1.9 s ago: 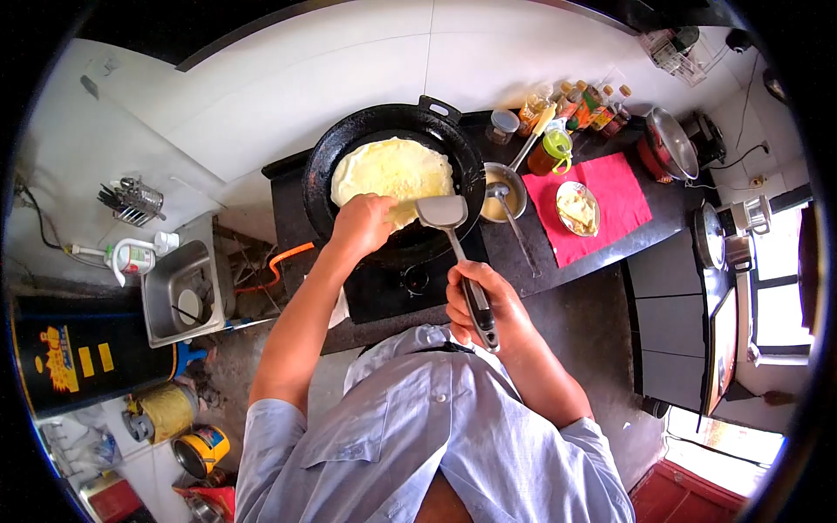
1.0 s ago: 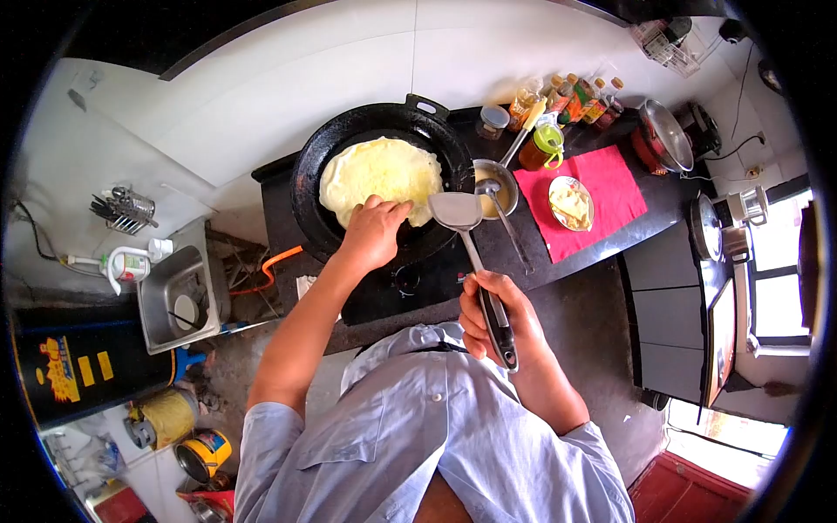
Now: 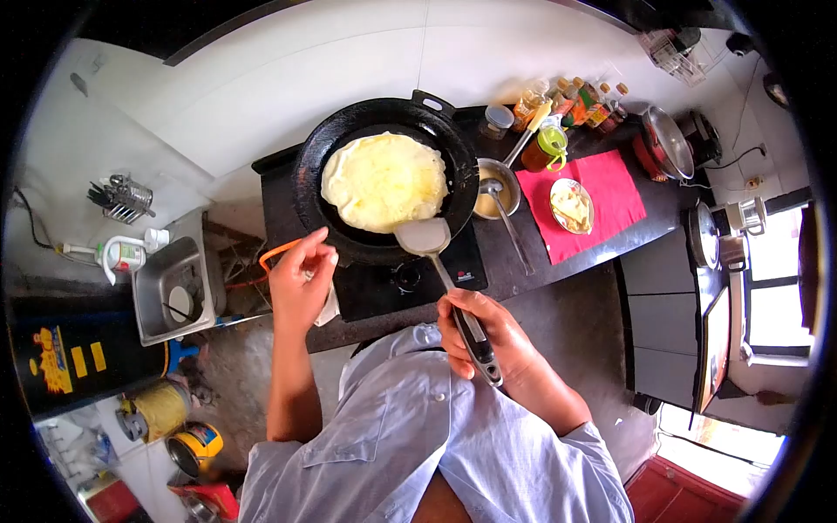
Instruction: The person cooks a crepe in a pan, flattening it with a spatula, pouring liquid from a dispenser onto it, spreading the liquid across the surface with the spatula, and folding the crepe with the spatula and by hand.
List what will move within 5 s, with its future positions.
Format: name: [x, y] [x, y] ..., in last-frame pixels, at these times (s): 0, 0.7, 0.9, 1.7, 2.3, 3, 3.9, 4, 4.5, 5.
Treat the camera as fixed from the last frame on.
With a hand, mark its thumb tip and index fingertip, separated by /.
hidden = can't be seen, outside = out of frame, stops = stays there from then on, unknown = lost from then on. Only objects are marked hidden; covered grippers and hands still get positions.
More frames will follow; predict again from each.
metal spatula with black handle: [451, 289] [384, 292] [382, 295] [436, 279] [501, 199] [500, 171] [475, 152] [480, 153] [429, 158] [393, 169]
large pale yellow crepe: [385, 182] [385, 182] [385, 182] [385, 182] [385, 182] [385, 182] [378, 185] [379, 185] [359, 192] [347, 194]
left hand: [332, 255]/[323, 231] [317, 302]/[309, 289] [320, 303]/[313, 289] [326, 298]/[321, 285] [325, 298]/[322, 290] [325, 307]/[324, 301] stops
right hand: [459, 284]/[447, 317] [389, 282]/[380, 314] [385, 290]/[374, 322] [437, 291]/[419, 311] [545, 228]/[538, 222] [537, 176]/[535, 171] [518, 148]/[507, 145] [518, 149]/[508, 147] [464, 156]/[454, 151] [425, 171]/[418, 162]

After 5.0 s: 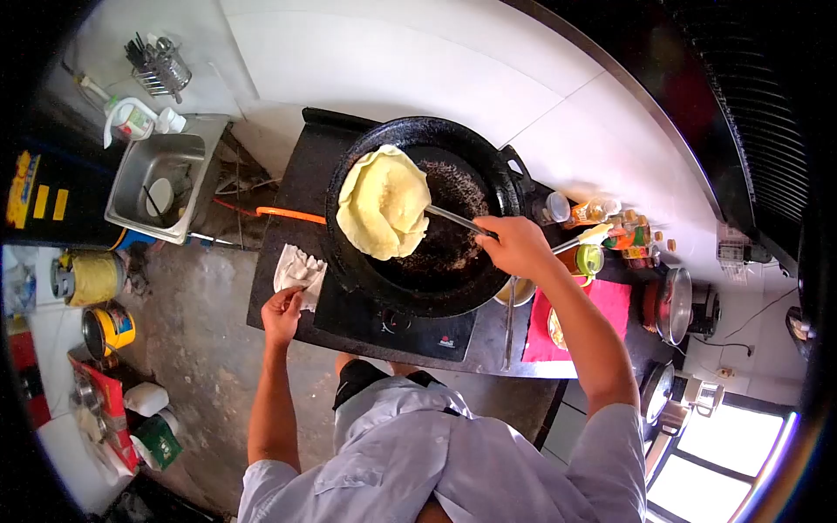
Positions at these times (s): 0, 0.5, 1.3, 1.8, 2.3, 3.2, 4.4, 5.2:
metal spatula with black handle: [447, 216] [489, 250] [475, 311] [529, 254] [548, 263] [484, 244] [457, 206] [475, 205]
large pale yellow crepe: [383, 203] [428, 208] [416, 215] [421, 220] [426, 210] [428, 226] [417, 224] [418, 225]
left hand: [299, 294]/[301, 289] [298, 290]/[301, 288] [295, 294]/[298, 289] [364, 259]/[368, 236] [439, 248]/[436, 238] [337, 230]/[337, 218] [278, 295]/[278, 285] [285, 292]/[284, 283]
right hand: [478, 239]/[475, 224] [508, 295]/[513, 281] [508, 371]/[506, 340] [566, 310]/[562, 283] [570, 322]/[574, 299] [517, 288]/[515, 261] [512, 251]/[499, 221] [521, 263]/[514, 230]

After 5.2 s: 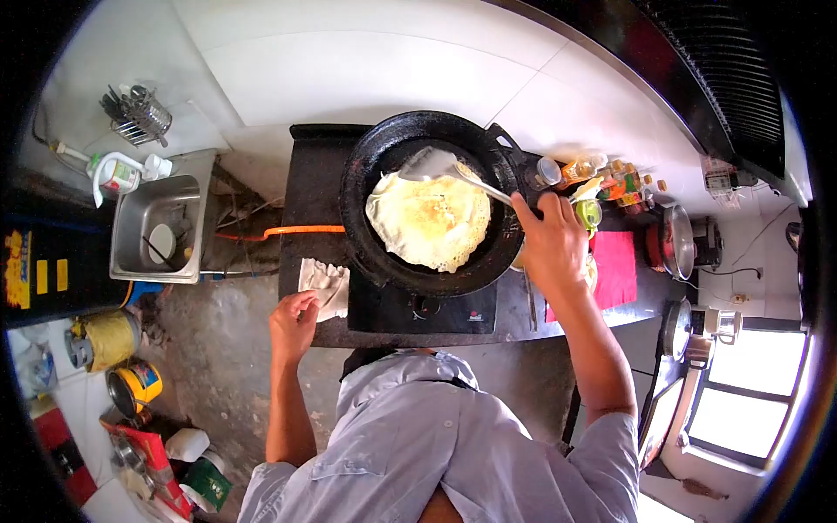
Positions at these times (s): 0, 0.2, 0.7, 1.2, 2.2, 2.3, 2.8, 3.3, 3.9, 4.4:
metal spatula with black handle: [480, 184] [483, 202] [472, 196] [484, 193] [491, 205] [485, 214] [476, 213] [507, 258] [519, 264] [468, 286]
left hand: [314, 304]/[312, 295] [318, 301]/[315, 292] [315, 304]/[312, 295] [315, 305]/[312, 296] [325, 308]/[322, 299] [326, 308]/[323, 298] [327, 310]/[325, 301] [322, 313]/[319, 304] [336, 303]/[335, 286] [336, 309]/[334, 296]
right hand: [531, 228]/[519, 199] [530, 240]/[520, 214] [520, 232]/[505, 204] [528, 232]/[517, 206] [525, 249]/[524, 227] [510, 254]/[511, 235] [496, 232]/[499, 222] [531, 289]/[531, 278] [532, 303]/[534, 290] [475, 337]/[471, 327]

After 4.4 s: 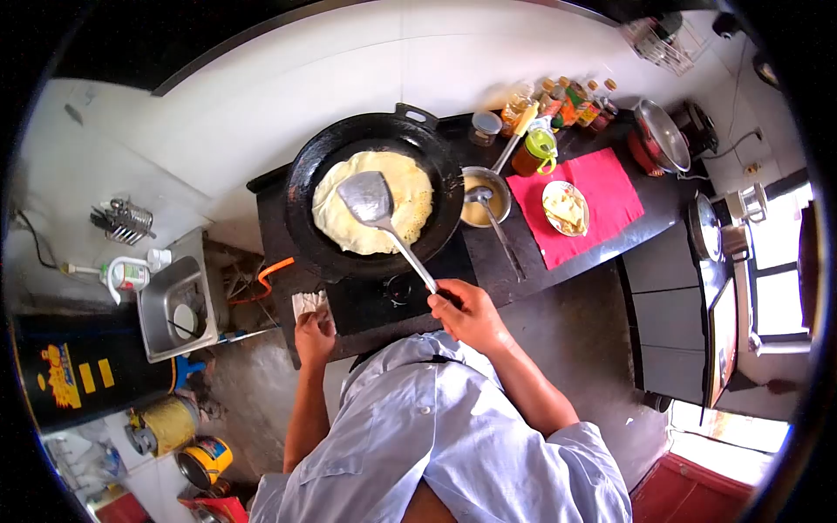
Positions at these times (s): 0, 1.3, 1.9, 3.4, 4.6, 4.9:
metal spatula with black handle: [407, 254] [556, 243] [548, 228] [537, 239] stops
steel ladle: [500, 231] [500, 231] [500, 231] [522, 209] [516, 220] [527, 208]
left hand: [328, 323]/[323, 312] [345, 336]/[333, 334] [363, 331]/[336, 315] [364, 332]/[343, 319] [363, 331]/[330, 313] [365, 332]/[330, 314]
right hand: [431, 300]/[430, 293] [545, 266]/[555, 265] [533, 251]/[543, 255] [539, 232]/[527, 224] [533, 228]/[520, 227] [545, 229]/[533, 219]

